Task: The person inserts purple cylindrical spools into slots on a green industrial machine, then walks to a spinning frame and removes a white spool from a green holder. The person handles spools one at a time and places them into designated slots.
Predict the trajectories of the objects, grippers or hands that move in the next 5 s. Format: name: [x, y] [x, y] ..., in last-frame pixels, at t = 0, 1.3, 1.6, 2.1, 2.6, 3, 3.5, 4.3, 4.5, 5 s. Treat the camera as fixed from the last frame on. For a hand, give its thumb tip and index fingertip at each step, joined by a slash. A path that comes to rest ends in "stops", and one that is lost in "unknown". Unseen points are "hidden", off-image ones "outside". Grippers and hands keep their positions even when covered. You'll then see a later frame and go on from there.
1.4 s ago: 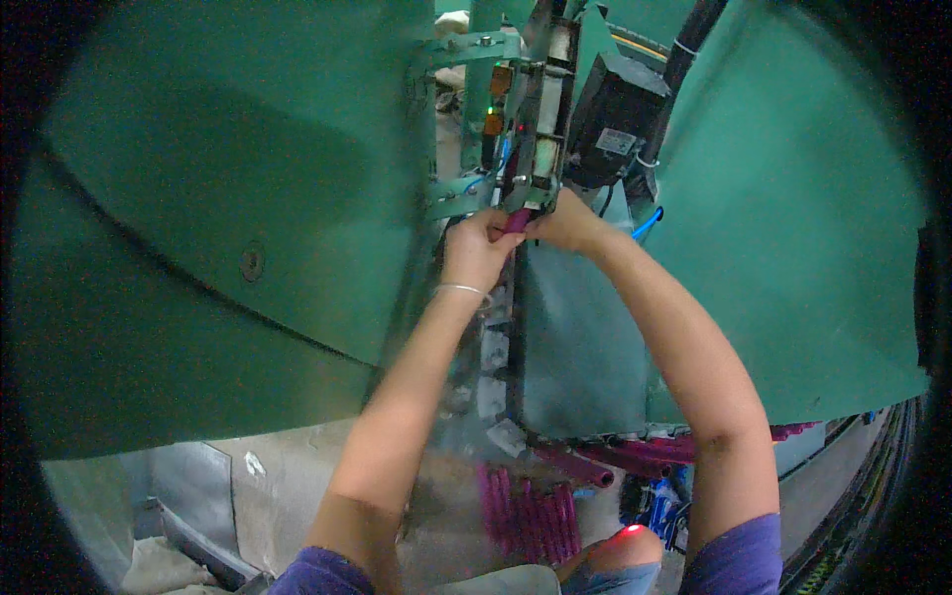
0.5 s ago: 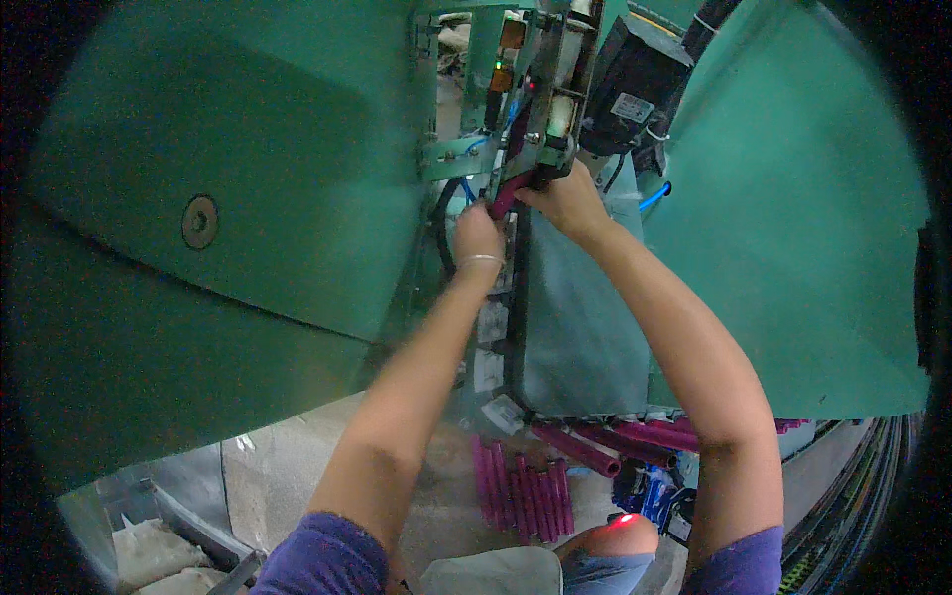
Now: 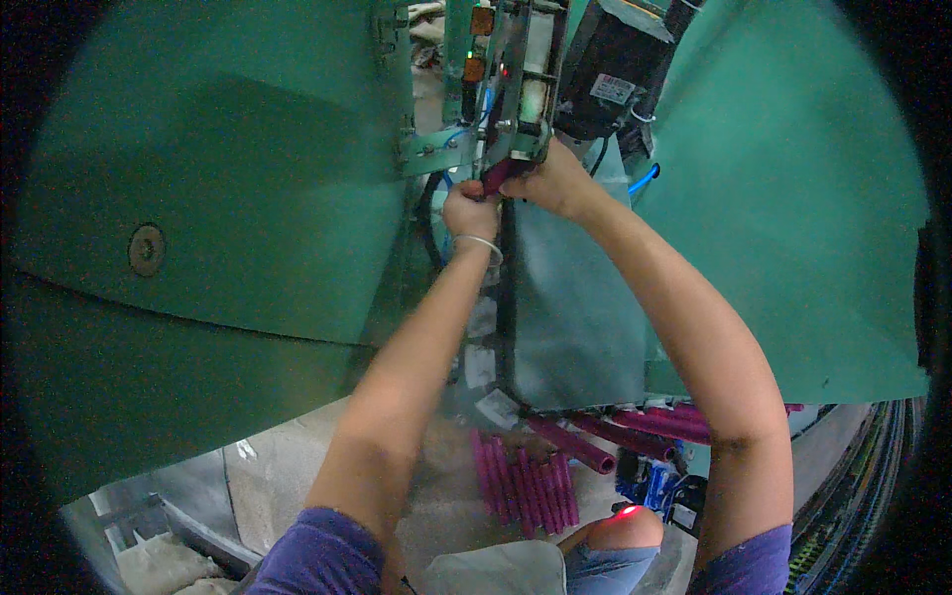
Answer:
purple spool: [483, 472] [483, 472] [483, 472] [483, 472] [513, 472] [487, 199] [500, 170] [492, 177] stops
left hand: [494, 189]/[474, 183] [488, 190]/[476, 189] [513, 285]/[505, 300] [474, 479]/[466, 470] [508, 467]/[503, 435] [481, 233]/[469, 210] [502, 186]/[482, 178] [497, 198]/[477, 189] [498, 197]/[479, 192] [485, 184]/[482, 182]
right hand: [499, 192]/[509, 136] [503, 152]/[528, 122] [500, 151]/[522, 129] [505, 146]/[524, 123] [503, 157]/[522, 131] [501, 157]/[518, 131] [506, 190]/[513, 147] [507, 162]/[526, 131] [508, 152]/[527, 125] [505, 159]/[525, 135]

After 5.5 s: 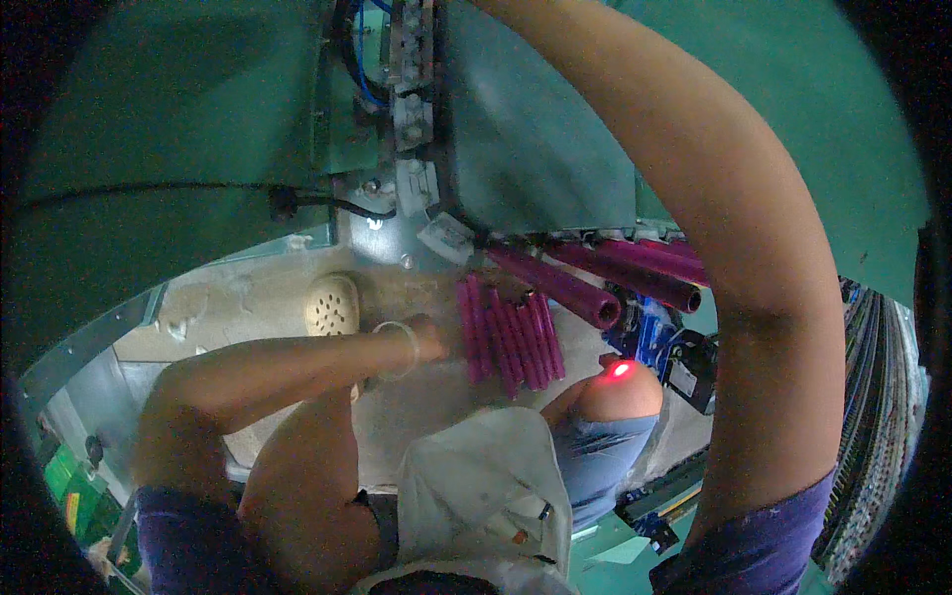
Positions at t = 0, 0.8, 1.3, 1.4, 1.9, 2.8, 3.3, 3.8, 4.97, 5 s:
purple spool: [467, 330] [444, 185] outside outside outside outside hidden hidden hidden hidden
left hand: [446, 349]/[441, 340] [450, 223]/[437, 176] outside outside [427, 7]/outside outside outside [355, 23]/[366, 16] [410, 80]/[394, 47] [404, 42]/[385, 11]

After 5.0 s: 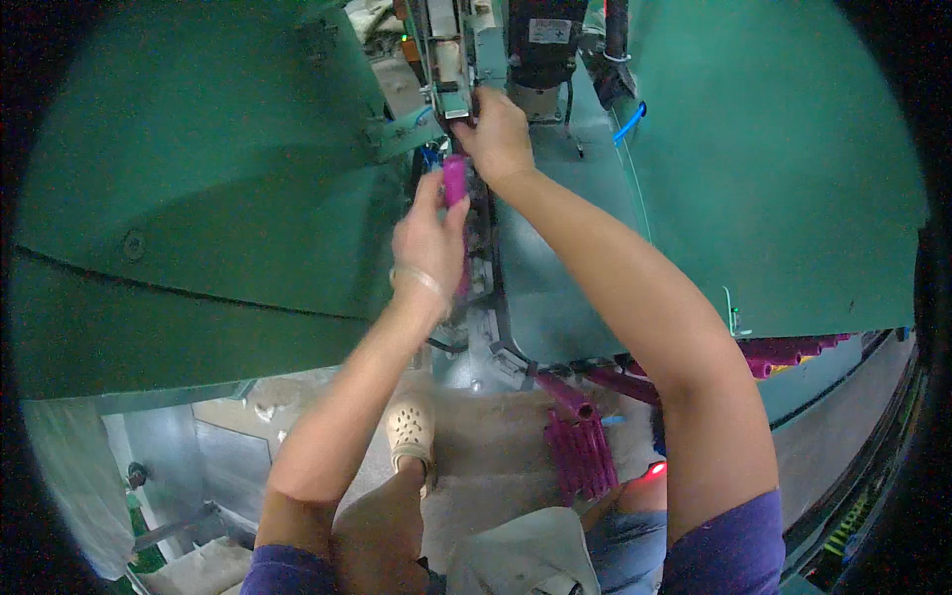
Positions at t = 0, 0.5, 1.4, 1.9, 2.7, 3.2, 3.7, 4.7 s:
purple spool: [457, 201] [461, 135] [471, 146] [466, 145] [464, 142] [469, 171] [466, 144] [676, 225]
purple spool: hidden [552, 461] [552, 461] [552, 461] [552, 461] [552, 461] [554, 476] [560, 531]
left hand: [467, 220]/[452, 195] [467, 153]/[447, 145] [456, 138]/[458, 143] [472, 162]/[454, 157] [498, 307]/[493, 310] [537, 488]/[533, 480] [548, 456]/[541, 447] [582, 557]/[618, 514]
right hand: [461, 123]/[474, 102] [475, 132]/[479, 104] [463, 144]/[467, 110] [463, 131]/[477, 105] [466, 126]/[482, 101] [459, 123]/[486, 79] [466, 131]/[480, 99] [632, 531]/[647, 469]

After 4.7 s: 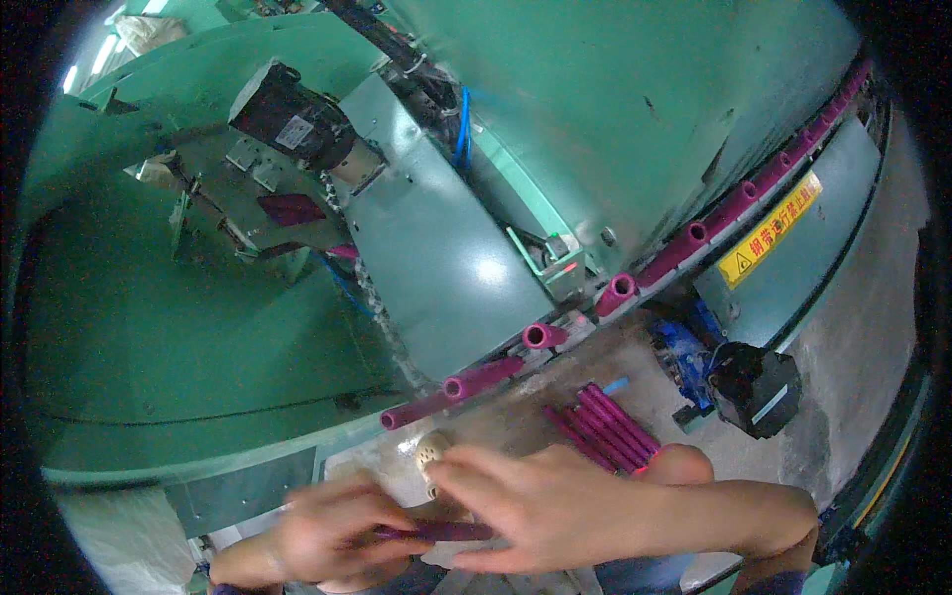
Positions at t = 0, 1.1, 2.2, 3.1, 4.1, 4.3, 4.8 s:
purple spool: [439, 531] [313, 261] [313, 251] [311, 258] [297, 263] [282, 280] [250, 297]
left hand: [423, 554]/[419, 514] [353, 275]/[345, 275] [352, 248]/[338, 247] [362, 263]/[347, 259] [381, 358]/[376, 343] [361, 346]/[357, 334] [353, 304]/[342, 284]
right hand: [456, 533]/[444, 470] [337, 252]/[324, 215] [304, 236]/[310, 213] [298, 243]/[302, 211] [249, 208]/[261, 198] [254, 229]/[265, 215] [260, 271]/[265, 247]

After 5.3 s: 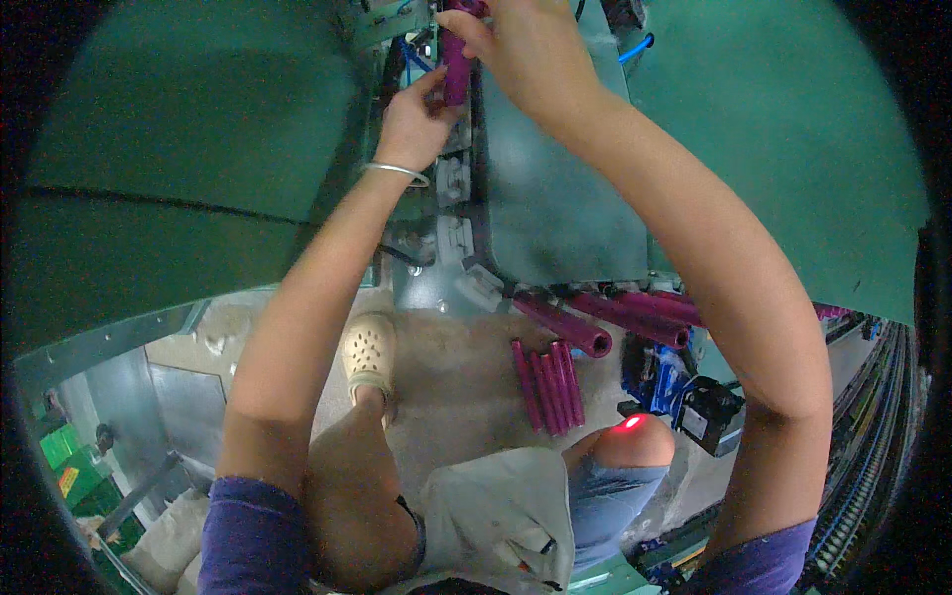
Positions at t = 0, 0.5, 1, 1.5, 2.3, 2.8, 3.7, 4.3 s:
purple spool: [455, 57] [461, 51] [474, 68] stops
purple spool: [527, 384] [527, 384] [527, 384] [512, 378] [484, 122] [463, 139] [487, 140] [487, 140]
purple spool: hidden hidden hidden hidden hidden hidden [503, 386] [496, 227]
purple spool: hidden hidden hidden hidden hidden hidden [515, 366] [532, 382]
bunch of purple spools: [562, 387] [562, 387] [562, 387] [562, 387] [562, 387] [568, 384] [548, 398] [563, 409]
left hand: [445, 100]/[442, 80] [451, 107]/[425, 95] [497, 392]/[484, 380] [512, 384]/[497, 367] [476, 108]/[457, 82] [448, 136]/[428, 104] [496, 364]/[495, 343] [474, 181]/[454, 158]
right hand: [453, 20]/[476, 10] [794, 386]/[771, 364] [645, 436]/[642, 416] [551, 400]/[580, 375] [502, 403]/[512, 386] [550, 390]/[575, 366] [506, 406]/[523, 361] [516, 417]/[538, 372]

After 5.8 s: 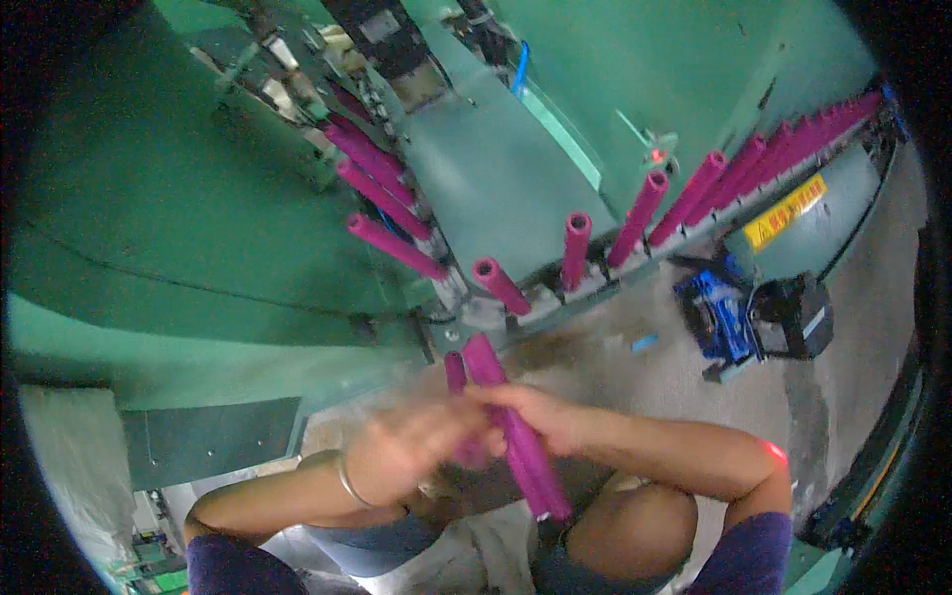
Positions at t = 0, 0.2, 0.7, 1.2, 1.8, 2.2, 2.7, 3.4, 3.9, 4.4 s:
purple spool: [463, 405] [400, 321] [410, 293] [416, 295] [416, 295] [416, 295] hidden hidden hidden hidden
bunch of purple spools: [516, 428] [536, 453] [535, 442] [515, 441] [690, 531] [634, 527] hidden hidden hidden hidden
left hand: [447, 437]/[467, 407] [395, 332]/[386, 311] [409, 297]/[398, 273] [420, 328]/[411, 303] [377, 439]/[377, 425] [475, 472]/[479, 439] unknown
right hand: [473, 396]/[468, 417] [486, 440]/[493, 450] [493, 439]/[501, 445] [488, 471]/[491, 464] [655, 575]/[662, 556] [611, 556]/[627, 523] unknown

